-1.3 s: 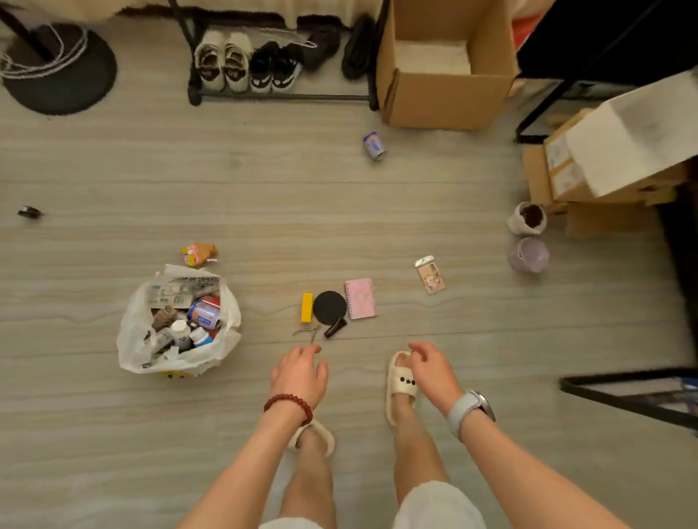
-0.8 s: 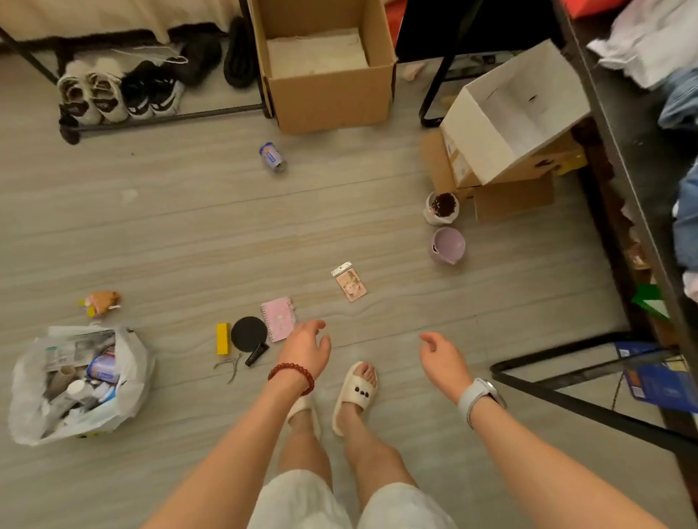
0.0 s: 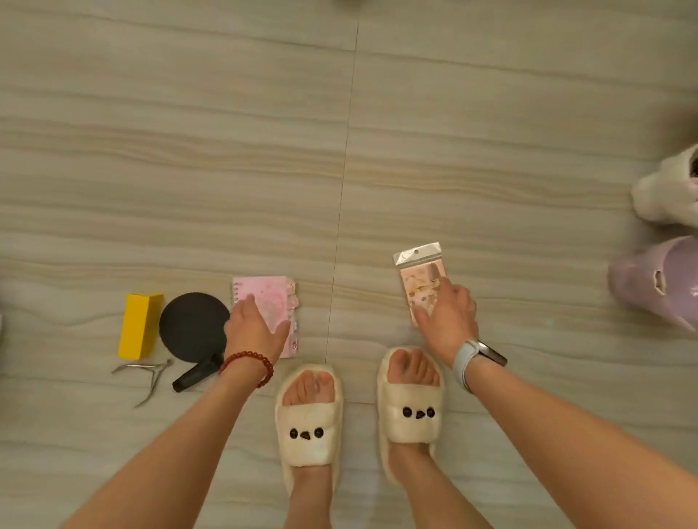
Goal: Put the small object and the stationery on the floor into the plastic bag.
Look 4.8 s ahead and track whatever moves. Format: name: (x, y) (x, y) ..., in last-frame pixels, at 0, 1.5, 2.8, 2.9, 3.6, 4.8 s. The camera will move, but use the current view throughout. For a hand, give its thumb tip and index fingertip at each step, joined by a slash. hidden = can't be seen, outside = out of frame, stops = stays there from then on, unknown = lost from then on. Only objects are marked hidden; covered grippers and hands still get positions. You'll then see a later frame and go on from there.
pink spiral notebook: (265, 311) outside outside outside outside hidden
peach sticker packet: (423, 284) outside outside stops
small yellow box: (138, 325) (138, 325) (138, 325) (138, 325) (132, 317) outside
black round disc: (194, 326) (194, 326) (194, 326) (194, 326) (190, 329) outside
left hand: (286, 318)/(247, 294) outside outside outside (149, 328)/(130, 312) outside

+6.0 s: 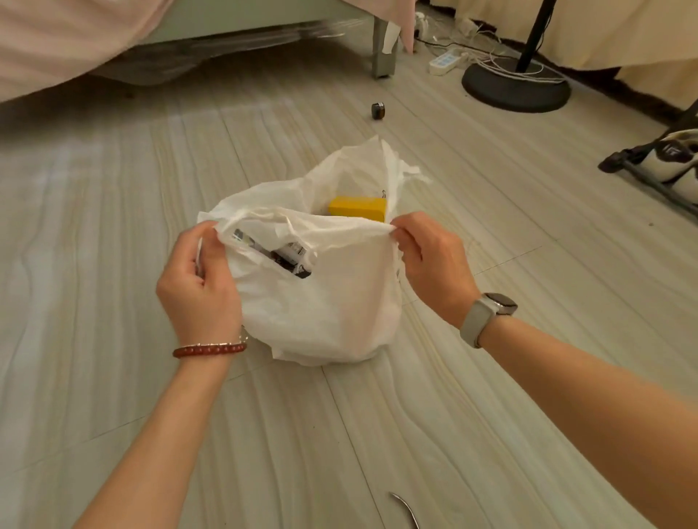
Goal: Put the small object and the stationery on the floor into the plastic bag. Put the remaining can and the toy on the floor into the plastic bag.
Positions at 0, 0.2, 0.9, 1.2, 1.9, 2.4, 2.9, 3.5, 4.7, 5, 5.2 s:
white plastic bag: (316, 262) (324, 270) (318, 274) (318, 274) (326, 279) (320, 289) (317, 285) (319, 309) stops
black round disc: (315, 295) (297, 301) stops
metal cuticle nippers: (406, 509) (406, 509) (406, 509) (420, 504) (358, 386) (318, 309) (324, 271) hidden hidden hidden hidden
small black tube: hidden hidden outside outside (355, 248) (339, 263) (341, 274) hidden hidden hidden hidden
left hand: (214, 232)/(228, 227) (264, 295)/(269, 288) outside/(427, 513) (413, 519)/(412, 484) (331, 257)/(319, 249) (310, 287)/(310, 292) (337, 282)/(326, 303) unknown
right hand: (399, 224)/(391, 227) (407, 292)/(401, 287) outside (453, 509)/(456, 492) (368, 235)/(370, 211) (347, 254)/(350, 258) (371, 296)/(364, 298) unknown

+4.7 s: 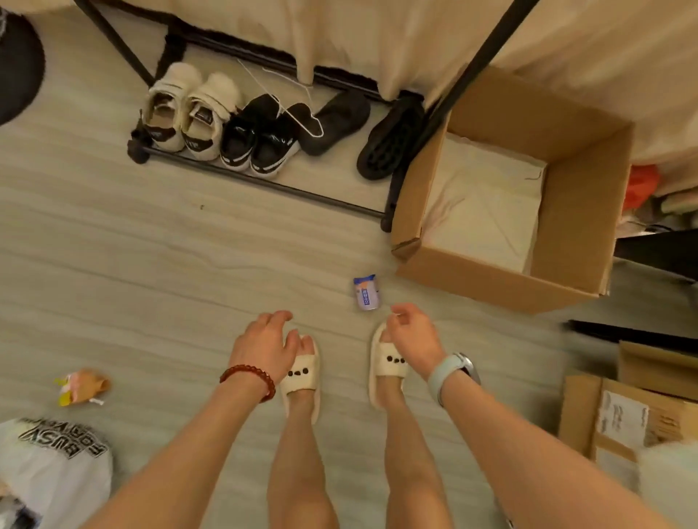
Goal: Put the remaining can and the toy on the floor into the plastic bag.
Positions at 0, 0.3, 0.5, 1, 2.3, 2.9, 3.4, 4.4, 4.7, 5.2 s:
white plastic bag: (52, 474) (52, 474) (52, 474) (52, 474) (52, 474) (55, 488) (79, 481) (78, 469) (78, 461) (94, 445)
lavender and blue can: (366, 292) (366, 292) (365, 287) (332, 284) outside outside outside stops
orange toy with yellow propeller: (84, 387) (84, 387) (84, 387) (84, 387) (84, 387) (84, 387) (67, 390) outside outside outside
left hand: (293, 326)/(289, 310) (321, 311)/(309, 288) (334, 312)/(322, 283) (277, 296)/(255, 274) outside outside outside outside outside outside
right hand: (392, 318)/(390, 309) (361, 296)/(378, 279) (354, 296)/(374, 277) (319, 296)/(333, 276) outside outside (53, 416)/(47, 392) outside outside outside

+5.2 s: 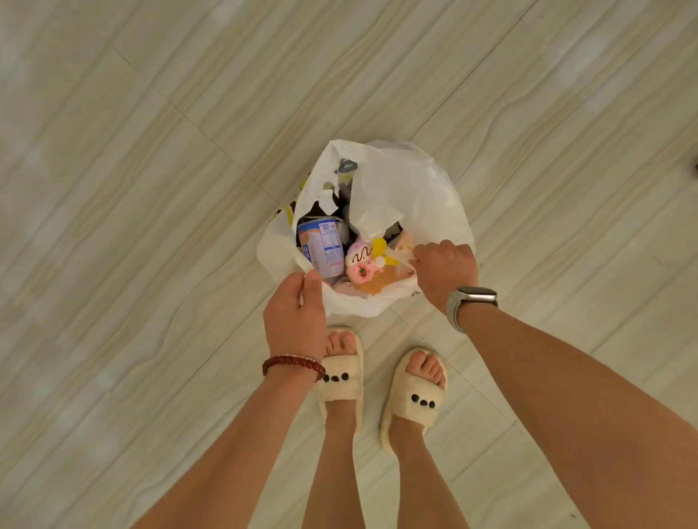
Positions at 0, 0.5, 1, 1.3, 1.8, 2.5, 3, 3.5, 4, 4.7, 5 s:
white plastic bag: (369, 224) (372, 199) (350, 228) (328, 215) (328, 215) (328, 215) (328, 215) (328, 215) (368, 237) (366, 232) (367, 228)
small dark jar: outside outside outside outside outside outside (685, 115) (558, 42) (308, 224) hidden hidden
left hand: (305, 270)/(318, 289) (217, 194)/(240, 230) (292, 272)/(272, 235) unknown
right hand: (418, 251)/(421, 257) (536, 191)/(528, 221) (572, 302)/(549, 268) unknown

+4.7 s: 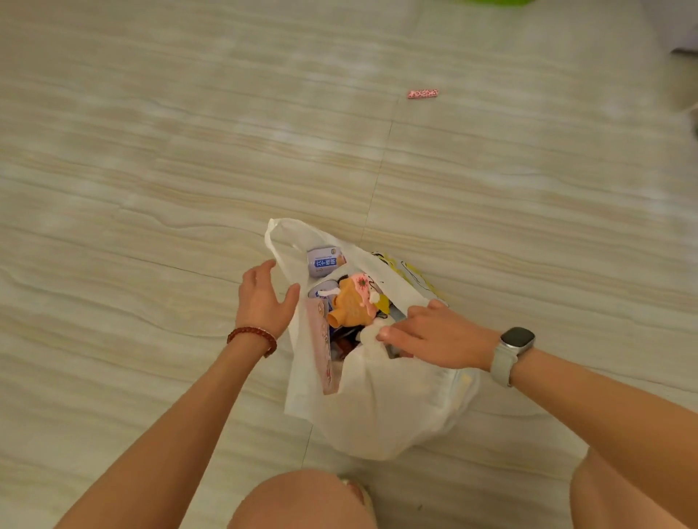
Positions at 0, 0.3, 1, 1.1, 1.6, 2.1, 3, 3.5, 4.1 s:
white plastic bag: (373, 354) (376, 357) (379, 319) (382, 306) (345, 292) (351, 311) (343, 309) stops
left hand: (295, 284)/(272, 258) (311, 240)/(260, 225) (217, 149)/(236, 160) (199, 134)/(223, 146) (224, 238)/(244, 254) (314, 311)/(320, 312) outside/(362, 27) unknown
right hand: (374, 333)/(397, 364) (384, 333)/(397, 342) (466, 244)/(462, 266) (487, 211)/(477, 234) (452, 224)/(453, 245) (514, 377)/(483, 352) unknown

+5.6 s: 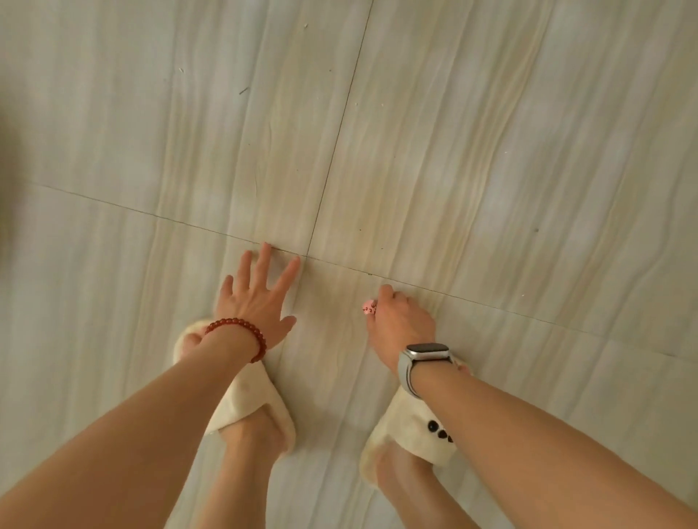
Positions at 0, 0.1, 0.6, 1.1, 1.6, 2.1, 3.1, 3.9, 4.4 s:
pink patterned stick: (371, 308) (371, 306) (352, 315) (28, 120) hidden outside hidden hidden hidden
left hand: (298, 310)/(297, 249) (291, 318)/(295, 258) (229, 290)/(230, 239) outside unknown
right hand: (374, 304)/(382, 298) (378, 303)/(380, 298) (347, 311)/(358, 305) outside unknown

